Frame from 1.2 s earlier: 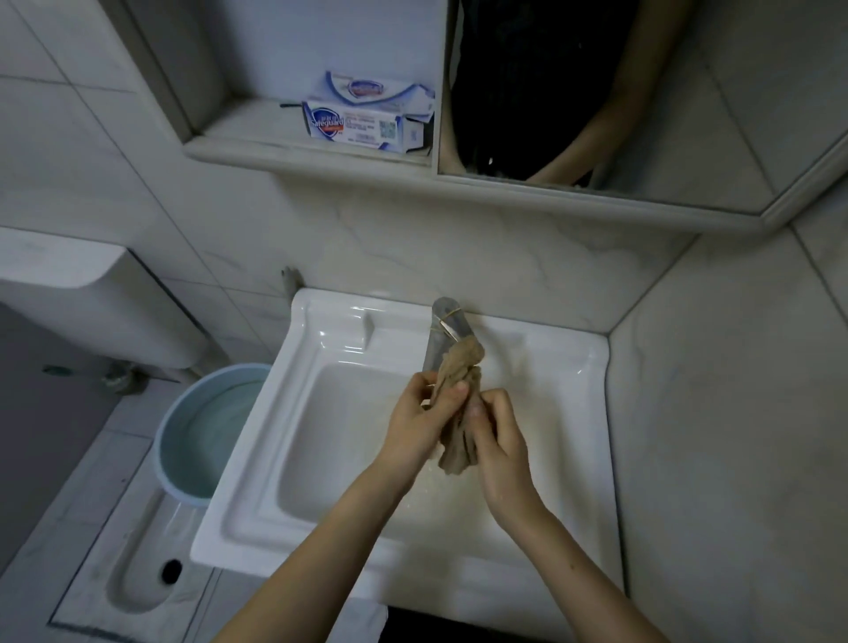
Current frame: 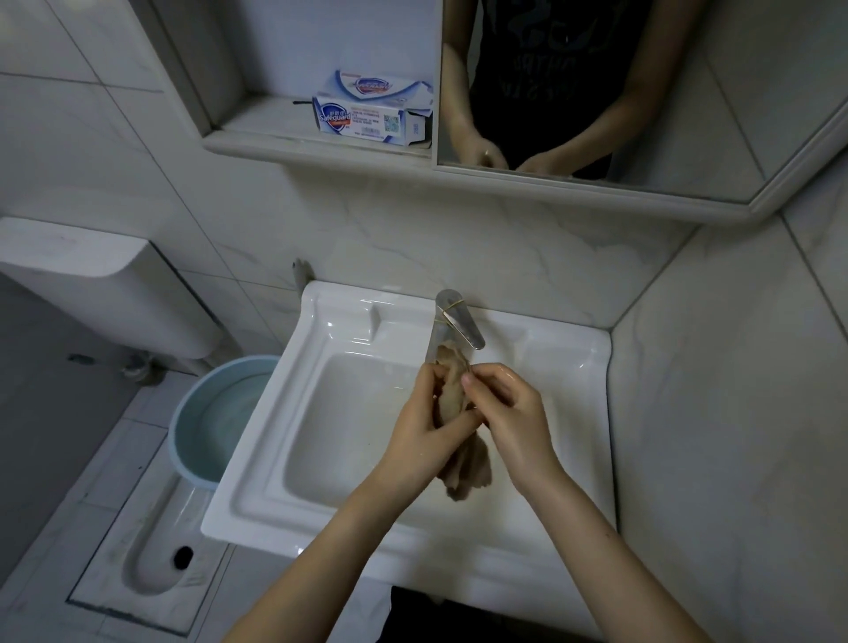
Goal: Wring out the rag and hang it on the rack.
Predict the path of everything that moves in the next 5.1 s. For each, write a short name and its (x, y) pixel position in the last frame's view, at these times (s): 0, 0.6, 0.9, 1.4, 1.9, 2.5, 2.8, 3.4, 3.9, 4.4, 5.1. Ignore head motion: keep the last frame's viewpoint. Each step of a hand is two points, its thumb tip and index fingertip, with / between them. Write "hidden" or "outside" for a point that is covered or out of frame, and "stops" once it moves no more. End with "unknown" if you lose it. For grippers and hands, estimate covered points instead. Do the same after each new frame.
brown rag: (458, 431) (439, 396) (469, 393) (455, 381) (369, 415) outside outside outside outside outside outside
left hand: (481, 404)/(467, 392) (411, 370)/(416, 384) (387, 336)/(399, 339) (350, 334)/(367, 344) (227, 426)/(253, 429) outside outside outside outside outside outside
right hand: (465, 379)/(459, 380) (487, 350)/(482, 358) (515, 321)/(522, 335) (536, 335)/(538, 344) (395, 338)/(376, 342) (125, 570)/(88, 601) outside outside outside outside outside

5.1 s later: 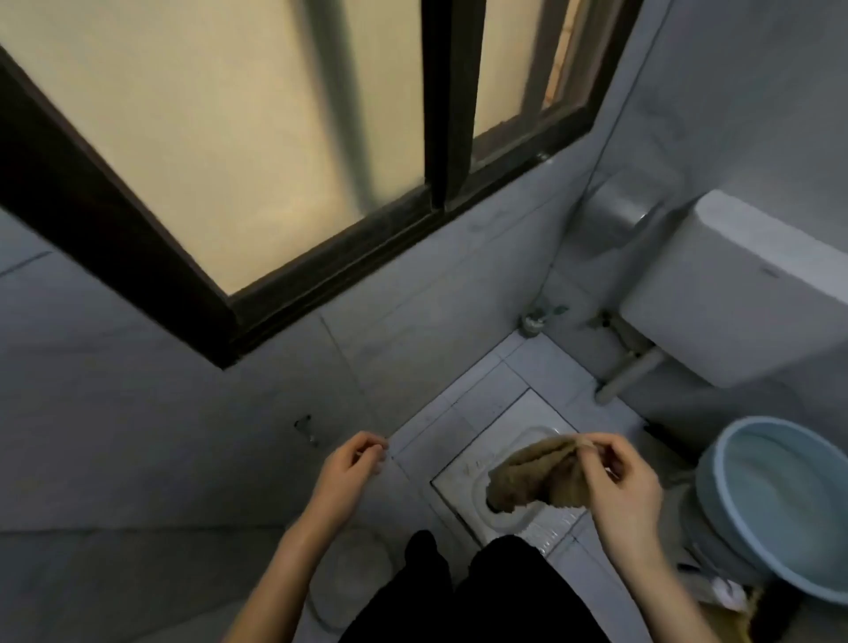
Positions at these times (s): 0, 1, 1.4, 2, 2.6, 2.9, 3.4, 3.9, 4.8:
brown rag: (541, 475) (712, 284) (843, 158) outside outside outside outside outside outside
left hand: (380, 450)/(392, 456) (656, 255)/(661, 262) outside outside unknown
right hand: (582, 448)/(575, 446) (765, 276)/(760, 272) outside unknown

